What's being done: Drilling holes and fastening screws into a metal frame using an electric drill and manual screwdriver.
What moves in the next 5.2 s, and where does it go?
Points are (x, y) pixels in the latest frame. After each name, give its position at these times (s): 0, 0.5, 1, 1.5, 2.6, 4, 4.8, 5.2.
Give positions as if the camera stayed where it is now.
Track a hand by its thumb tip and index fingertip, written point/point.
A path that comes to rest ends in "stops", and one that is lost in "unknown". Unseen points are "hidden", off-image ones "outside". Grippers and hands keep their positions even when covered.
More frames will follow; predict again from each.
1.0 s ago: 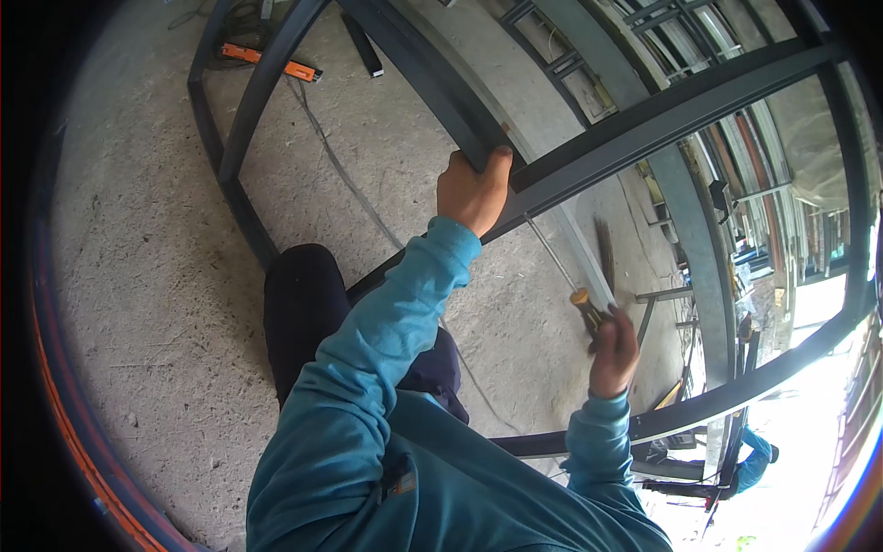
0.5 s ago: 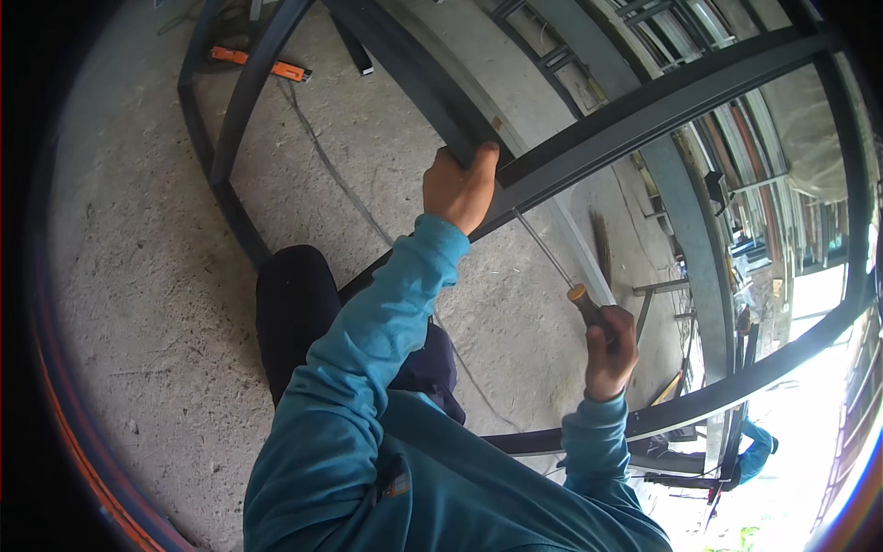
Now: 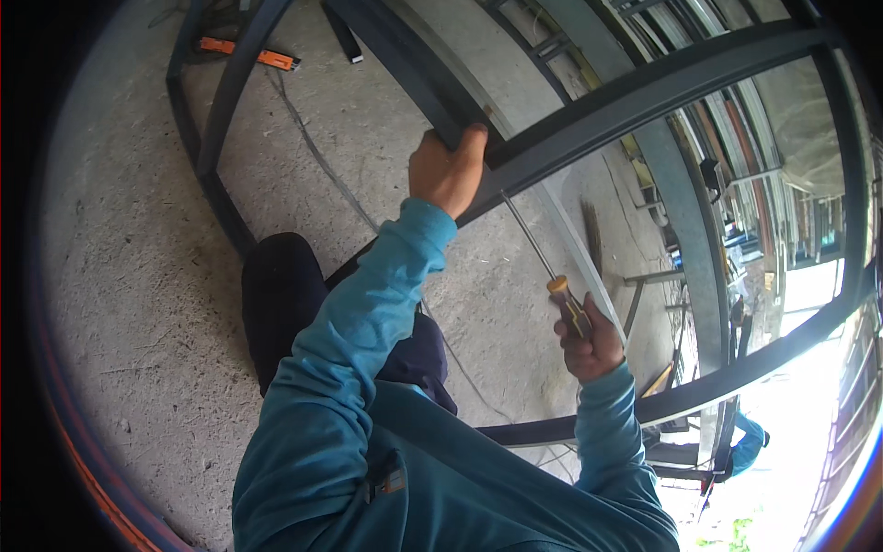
screwdriver with yellow and black handle: (555, 280) (563, 280) (559, 283) (540, 289) (549, 281) (550, 289) (545, 290) (664, 313)
left hand: (478, 126)/(459, 145) (480, 130)/(459, 145) (471, 127)/(452, 136) (457, 119)/(444, 120) (443, 120)/(440, 122) (464, 135)/(455, 147) (457, 128)/(442, 131) (480, 187)/(466, 139)
right hand: (585, 312)/(571, 306) (588, 305)/(576, 296) (577, 315)/(584, 290) (574, 310)/(559, 292) (566, 306)/(561, 290) (565, 323)/(573, 316) (579, 320)/(566, 306) (666, 357)/(671, 325)

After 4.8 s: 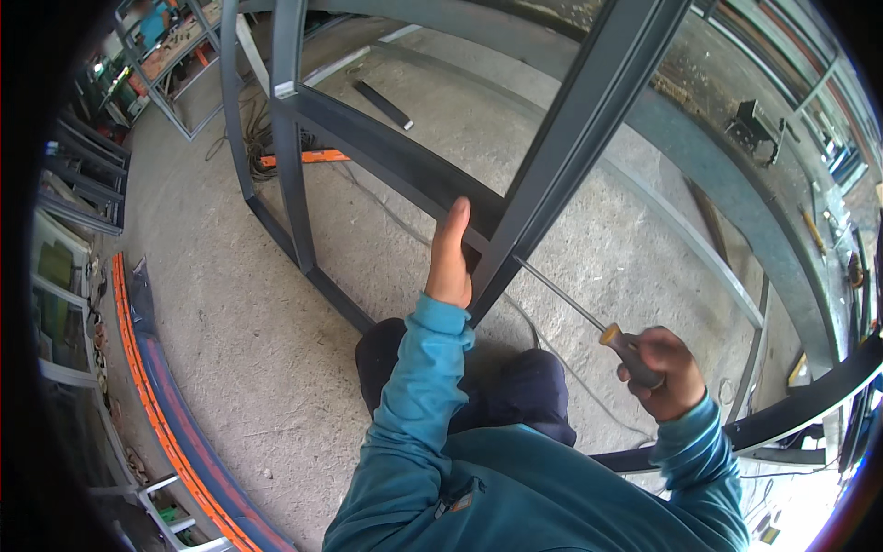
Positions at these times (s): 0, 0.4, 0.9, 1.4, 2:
screwdriver with yellow and black handle: (604, 330) (737, 335) (784, 325) (827, 308) (813, 137)
left hand: (455, 205)/(462, 200) (496, 254)/(481, 202) (494, 249)/(478, 202) (491, 246)/(474, 203) outside
right hand: (644, 357)/(632, 341) (741, 392)/(749, 347) (773, 389)/(784, 359) (808, 366)/(820, 328) (813, 181)/(820, 168)

